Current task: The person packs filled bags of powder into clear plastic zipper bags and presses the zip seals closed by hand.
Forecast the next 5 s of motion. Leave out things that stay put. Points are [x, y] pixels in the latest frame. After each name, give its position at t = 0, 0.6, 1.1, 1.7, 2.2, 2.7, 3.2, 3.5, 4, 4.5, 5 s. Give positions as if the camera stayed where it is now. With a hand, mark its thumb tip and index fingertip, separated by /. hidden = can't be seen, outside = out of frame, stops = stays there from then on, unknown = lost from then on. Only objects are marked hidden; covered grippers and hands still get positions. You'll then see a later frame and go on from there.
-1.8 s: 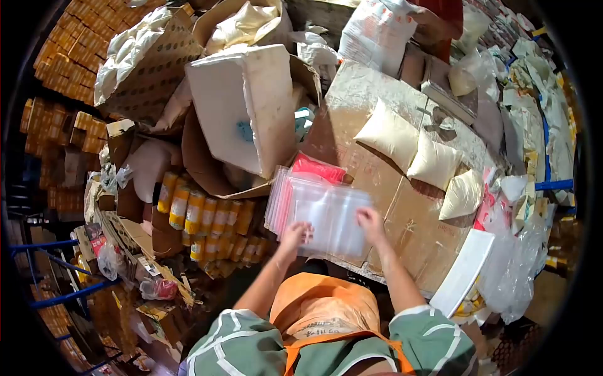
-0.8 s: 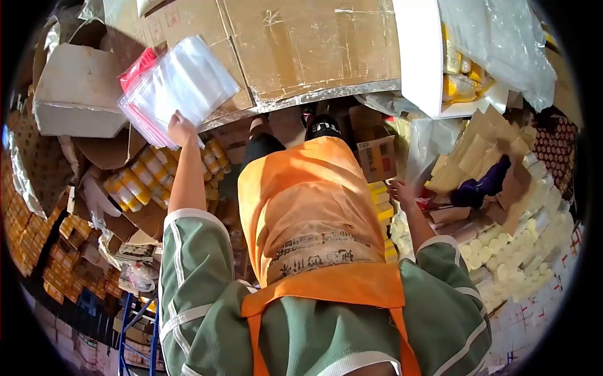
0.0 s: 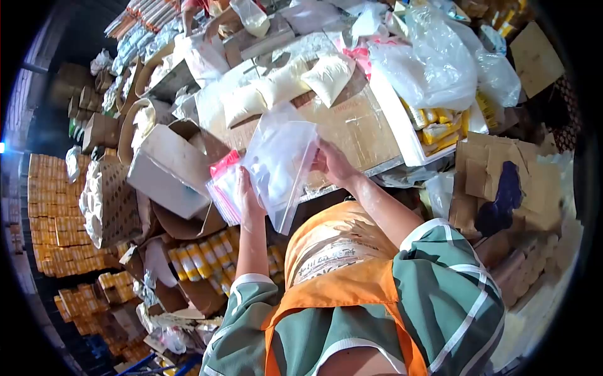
clear plastic zipper bag with red seal: [281, 164] [320, 186] [336, 209] [342, 243] [343, 226] [342, 262] [285, 275] [263, 232] [253, 291] [237, 219] [268, 201]
left hand: [241, 168]/[251, 159] [272, 195]/[272, 189] [329, 209]/[333, 214] [355, 231]/[355, 233] [350, 239]/[345, 244] [353, 255]/[341, 266] [276, 243]/[279, 260] [271, 271]/[264, 274] [240, 269]/[238, 283] [244, 216]/[222, 197] [241, 203]/[246, 196]
right hand: [316, 139]/[298, 146] [334, 186]/[331, 189] [333, 222]/[336, 221] [357, 241]/[359, 236] [342, 255]/[348, 254] [345, 265]/[343, 278] [283, 252]/[284, 268] [274, 276]/[280, 270] [243, 276]/[260, 289] [263, 226]/[257, 222] [309, 199]/[310, 196]

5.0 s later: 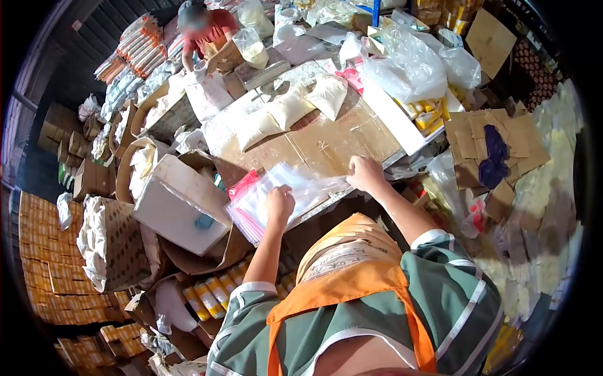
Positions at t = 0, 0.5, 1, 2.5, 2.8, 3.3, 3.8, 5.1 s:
clear plastic zipper bag with red seal: [316, 186] [328, 165] [304, 179] [292, 148] [308, 144] [309, 142] [302, 154] [293, 170]
filled bag of cream powder: [328, 95] [328, 95] [330, 90] [348, 157] [345, 158] [346, 160] [348, 166] [335, 164]
left hand: [287, 196]/[290, 189] [301, 171]/[300, 167] [312, 209]/[309, 208] [307, 168]/[296, 160] [315, 158]/[303, 156] [318, 157]/[315, 154] [321, 160]/[318, 156] [317, 166]/[311, 167]
right hand: [353, 173]/[354, 170] [359, 153]/[358, 151] [318, 105]/[326, 87] [332, 139]/[331, 137] [327, 139]/[326, 141] [334, 145]/[325, 143] [326, 148]/[319, 149] [320, 147]/[315, 144]

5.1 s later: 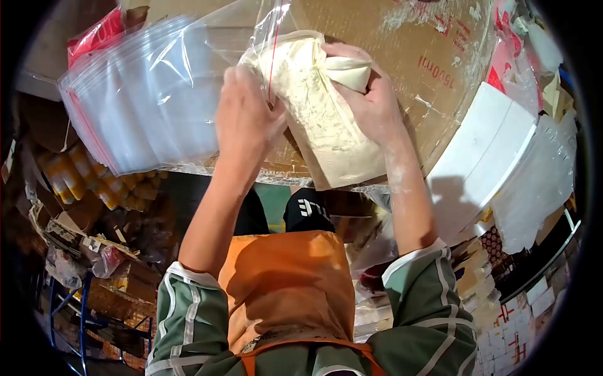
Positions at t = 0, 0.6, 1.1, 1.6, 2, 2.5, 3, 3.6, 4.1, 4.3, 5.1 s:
clear plastic zipper bag with red seal: [207, 66] [208, 56] [240, 6] [288, 11] [281, 24] [272, 41] [330, 45] [319, 37] [335, 56] [354, 46] outside
filled bag of cream powder: [322, 108] [340, 118] [340, 127] [345, 113] [332, 105] [338, 118] [366, 121] [356, 104] [356, 99] [354, 77] [353, 29]
left hand: [278, 102]/[262, 92] [321, 15]/outside [355, 35]/[353, 36] [365, 69]/[381, 57] [256, 86]/[238, 70] [298, 104]/[300, 92] [319, 97]/[327, 79] [328, 78]/[323, 48] [321, 73]/[318, 45] [317, 64]/[315, 37] outside
right hand: [334, 79]/[329, 55] [364, 66]/[366, 69] [344, 64]/[342, 61] [382, 52]/[378, 43] [374, 42]/[376, 30] [358, 75]/[350, 59] [427, 91]/[431, 67] [393, 110]/[402, 99] [391, 120]/[408, 115] [404, 105]/[421, 106] outside

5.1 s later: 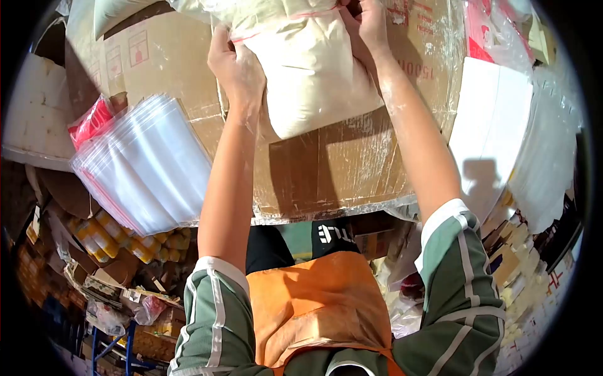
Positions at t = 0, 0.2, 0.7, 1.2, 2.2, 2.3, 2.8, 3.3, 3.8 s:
clear plastic zipper bag with red seal: [269, 11] [264, 8] [298, 38] [327, 82] [312, 121] [320, 139] [401, 365] [280, 175] [273, 165]
filled bag of cream powder: [303, 61] [303, 56] [324, 113] [327, 135] [342, 176] [347, 185] [412, 362] [284, 177] [280, 171]
left hand: [240, 35]/[243, 17] [243, 34]/[244, 21] [284, 84]/[294, 75] [293, 118]/[290, 99] [325, 175]/[315, 144] [330, 198]/[318, 162] outside [278, 200]/[278, 196] [250, 202]/[250, 196]
right hand: [339, 1]/outside outside [347, 78]/[344, 82] [337, 151]/[346, 124] [333, 171]/[343, 146] [338, 180]/[348, 155] [488, 299]/[479, 283] [333, 186]/[359, 151] [315, 195]/[311, 180]

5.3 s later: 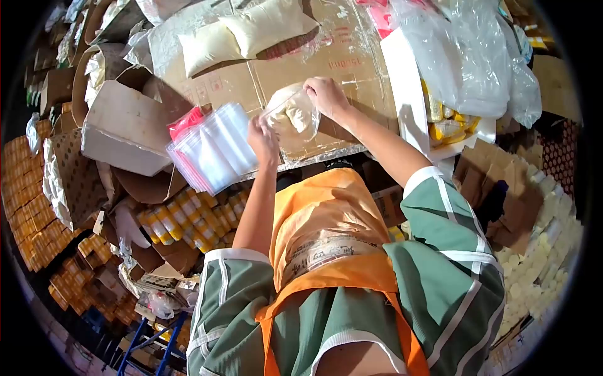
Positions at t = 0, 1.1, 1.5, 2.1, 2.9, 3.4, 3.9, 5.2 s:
clear plastic zipper bag with red seal: [292, 115] [294, 117] [285, 120] [296, 122] [284, 139] [282, 142] [272, 149] [278, 146]
filled bag of cream powder: [291, 110] [291, 110] [284, 112] [294, 116] [289, 137] [279, 142] [272, 149] [278, 146]
left hand: [265, 120]/[266, 118] [270, 126]/[270, 121] [268, 134]/[267, 133] [272, 138]/[274, 131] [239, 138]/[245, 132] [249, 144]/[251, 134] [254, 169]/[250, 149] [249, 159]/[248, 159]
right hand: [309, 90]/[307, 87] [326, 131]/[328, 131] [312, 125]/[316, 125] [322, 133]/[325, 133] [319, 123]/[324, 125] [272, 158]/[271, 144] [292, 157]/[290, 138] [312, 143]/[314, 138]

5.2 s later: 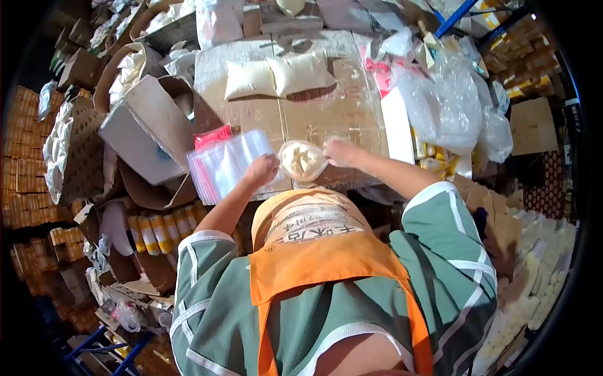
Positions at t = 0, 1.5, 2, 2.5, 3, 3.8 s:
left hand: [275, 168]/[274, 168] [279, 163]/[277, 165] [279, 163]/[277, 164] [279, 163]/[277, 163] [278, 165]/[276, 165] [296, 170]/[285, 135]
right hand: [329, 159]/[331, 157] [333, 152]/[330, 150] [335, 153]/[339, 153] [334, 152]/[336, 150] [333, 149]/[335, 146] [320, 157]/[319, 127]

